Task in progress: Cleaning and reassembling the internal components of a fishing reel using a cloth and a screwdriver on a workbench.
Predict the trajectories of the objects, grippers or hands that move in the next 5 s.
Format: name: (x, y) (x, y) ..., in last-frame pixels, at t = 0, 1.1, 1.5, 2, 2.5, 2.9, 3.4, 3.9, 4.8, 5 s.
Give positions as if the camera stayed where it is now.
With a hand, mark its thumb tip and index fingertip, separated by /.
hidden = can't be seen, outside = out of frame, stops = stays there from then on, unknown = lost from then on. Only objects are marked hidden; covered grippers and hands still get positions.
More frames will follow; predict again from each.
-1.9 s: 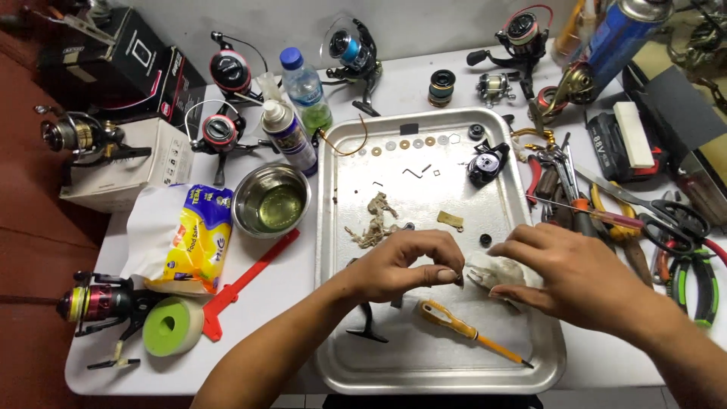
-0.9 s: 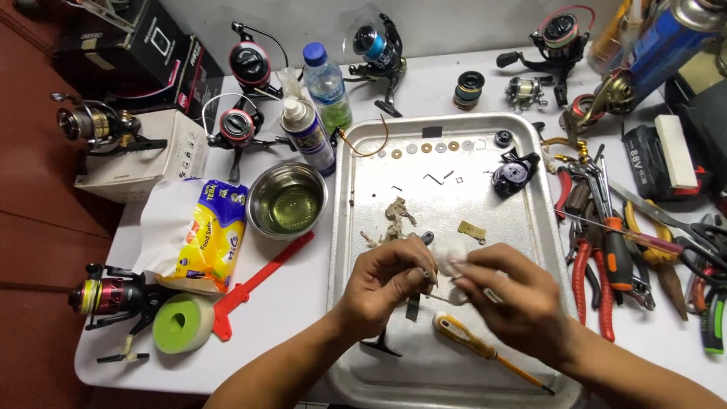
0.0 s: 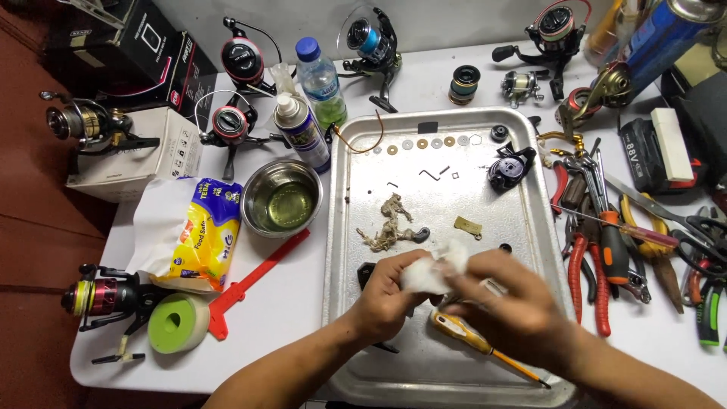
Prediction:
crumpled white cleaning tissue: (434, 270) (461, 254) (454, 290) (452, 286) (449, 299) (445, 311) (453, 297) (461, 293) (461, 286) (457, 292)
left hand: (436, 285)/(441, 290) (447, 293)/(453, 270) (470, 309)/(434, 284) (446, 288)/(435, 287) (450, 286)/(429, 302) (449, 289)/(422, 303) (452, 297)/(428, 297) (442, 288)/(432, 276) (443, 275)/(440, 268) (442, 274)/(440, 270)
right hand: (449, 311)/(445, 274) (466, 282)/(469, 264) (456, 286)/(451, 286) (462, 282)/(453, 270) (446, 294)/(452, 279) (456, 291)/(455, 298) (459, 284)/(463, 266) (459, 294)/(452, 278) (466, 269)/(463, 259) (461, 278)/(462, 255)

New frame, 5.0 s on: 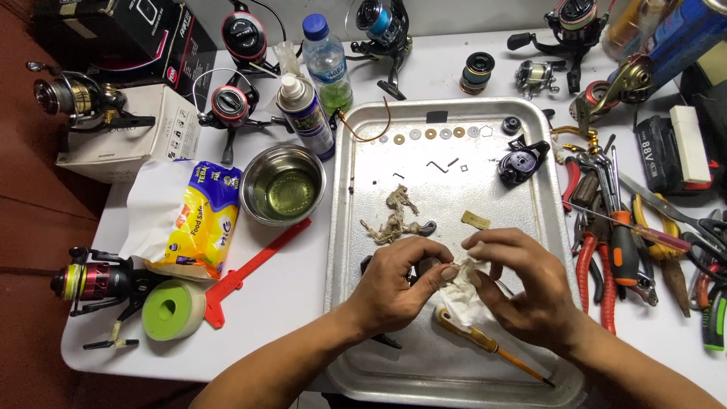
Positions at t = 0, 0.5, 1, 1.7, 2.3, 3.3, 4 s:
crumpled white cleaning tissue: (466, 290) (473, 302) (466, 290) (453, 297) (353, 209) (425, 218) (497, 237)
left hand: (451, 271)/(449, 266) (462, 295)/(455, 274) (452, 277)/(443, 261) (442, 275)/(435, 263) (317, 200)/(311, 188) (420, 240)/(417, 220) (420, 277)/(422, 245)
right hand: (470, 275)/(474, 252) (469, 285)/(469, 267) (481, 260)/(469, 259) (480, 253)/(469, 264) (480, 236)/(475, 228) (440, 259)/(450, 237) (479, 227)/(478, 223)

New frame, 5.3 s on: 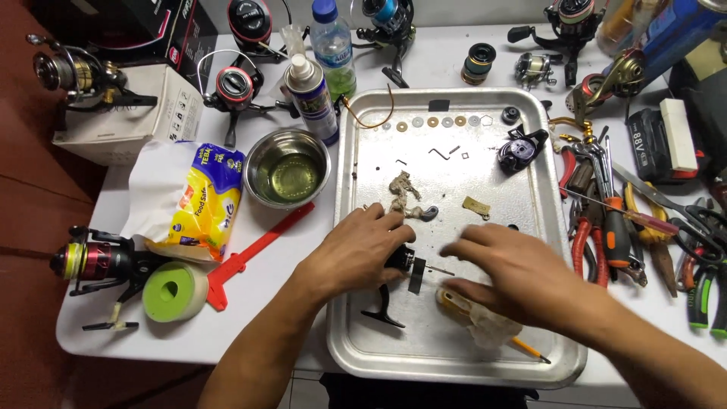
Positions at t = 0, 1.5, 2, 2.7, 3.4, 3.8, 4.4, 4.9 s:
yellow and white screwdriver: (483, 319) (483, 319) (454, 304) (542, 253) (501, 195) (495, 201) (493, 215) (492, 216)
black fishing reel body: (396, 260) (397, 207) (392, 223) (398, 240) (402, 238) (404, 237) (398, 228) (396, 224)
small dark gray strip: (417, 276) (504, 255) (496, 248) stops
left hand: (397, 279)/(405, 243) (399, 221)/(420, 193) (416, 240)/(419, 224) (422, 259)/(424, 244) (431, 263)/(435, 243) (432, 260)/(436, 243) (427, 247)/(430, 224) (425, 243)/(427, 221)
right hand: (446, 286)/(450, 256) (512, 262)/(519, 241) (444, 319)/(464, 300) (611, 258)/(593, 206) (551, 181)/(543, 152) (543, 196)/(532, 162) (533, 231)/(527, 190) (535, 229)/(513, 207)

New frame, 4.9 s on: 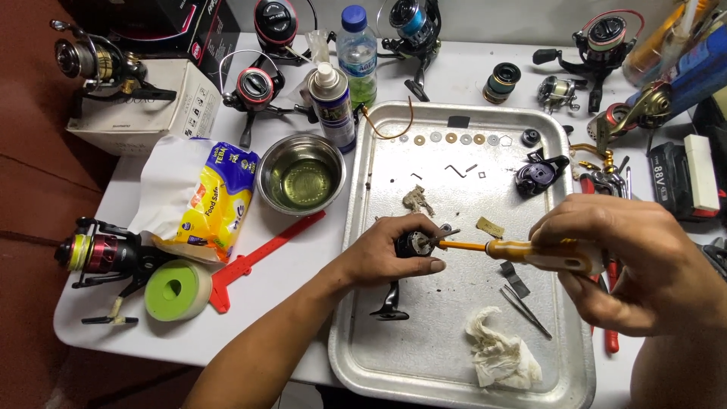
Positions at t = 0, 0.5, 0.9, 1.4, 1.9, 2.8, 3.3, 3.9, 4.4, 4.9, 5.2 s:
yellow and white screwdriver: (520, 251) (520, 251) (515, 234) (508, 231) (508, 232) (507, 247) (505, 240) (509, 229) (506, 237) (506, 230) (508, 231)
left hand: (441, 267)/(443, 243) (437, 272)/(442, 249) (440, 270)/(440, 250) (430, 264)/(433, 252) (422, 263)/(431, 252) (415, 263)/(427, 250) (417, 265)/(427, 256) (418, 262)/(433, 254) (420, 258)/(423, 248) (422, 260)/(425, 250) (426, 261)/(429, 250)
right hand: (564, 269)/(541, 243) (577, 268)/(542, 247) (538, 244)/(525, 217) (525, 232)/(518, 221) (523, 244)/(514, 228) (516, 260)/(518, 244) (522, 258)/(528, 236) (514, 251)/(527, 198) (519, 251)/(521, 209) (523, 239)/(521, 200) (524, 231)/(523, 205)

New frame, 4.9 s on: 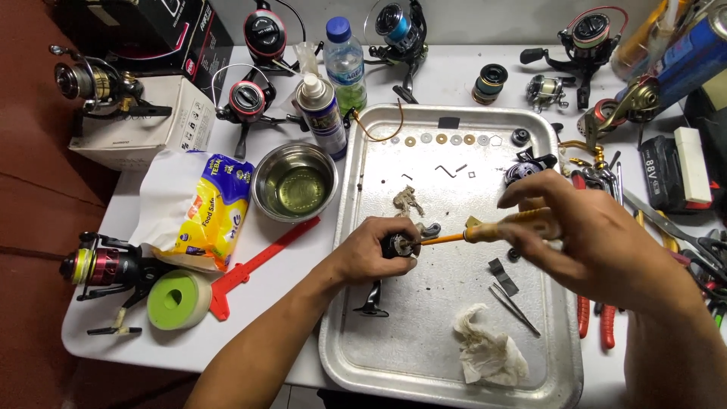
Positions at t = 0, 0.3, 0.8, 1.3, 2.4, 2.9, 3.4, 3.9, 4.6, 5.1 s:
yellow and white screwdriver: (492, 231) (494, 232) (494, 231) (497, 246) (485, 250) stops
left hand: (414, 263)/(416, 253) (417, 264)/(420, 252) (419, 264)/(419, 249) (424, 263)/(424, 245) (415, 262)/(420, 252) (413, 264)/(417, 252) (413, 264)/(419, 253) (418, 260)/(418, 250) (428, 263)/(423, 250) (423, 261)/(423, 249)
right hand: (509, 239)/(505, 201) (509, 231)/(508, 205) (507, 262)/(507, 201) (507, 255)/(517, 230) (490, 258)/(506, 243) (489, 264)/(499, 253) (500, 253)/(492, 221) (505, 265)/(493, 217) (506, 243)/(504, 217) (502, 257)/(496, 216)

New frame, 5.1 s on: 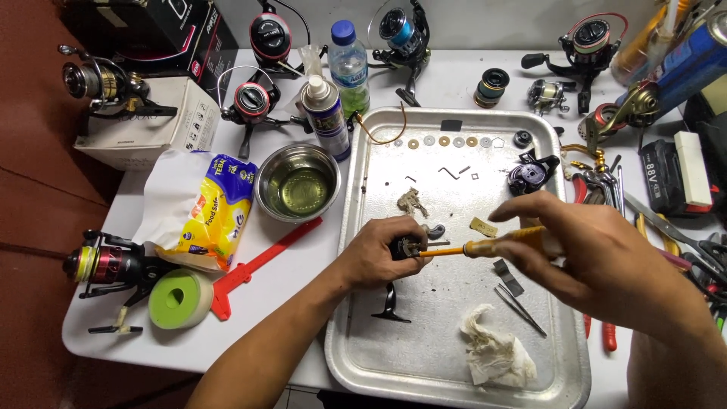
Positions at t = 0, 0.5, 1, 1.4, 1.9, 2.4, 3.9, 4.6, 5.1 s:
yellow and white screwdriver: (491, 247) (492, 247) (493, 246) (491, 239) (503, 244) (560, 226) (475, 243) (456, 261) (457, 252)
black fishing reel body: (404, 249) (403, 247) (403, 246) (402, 245) (402, 244) (401, 246) (401, 249) (398, 247) (395, 238)
right hand: (505, 256)/(500, 215) (504, 273)/(493, 217) (513, 271)/(497, 209) (505, 258)/(498, 207) (527, 266)/(518, 243) (557, 220)/(553, 199) (452, 249)/(443, 237) (430, 264)/(420, 249) (432, 259)/(423, 247)

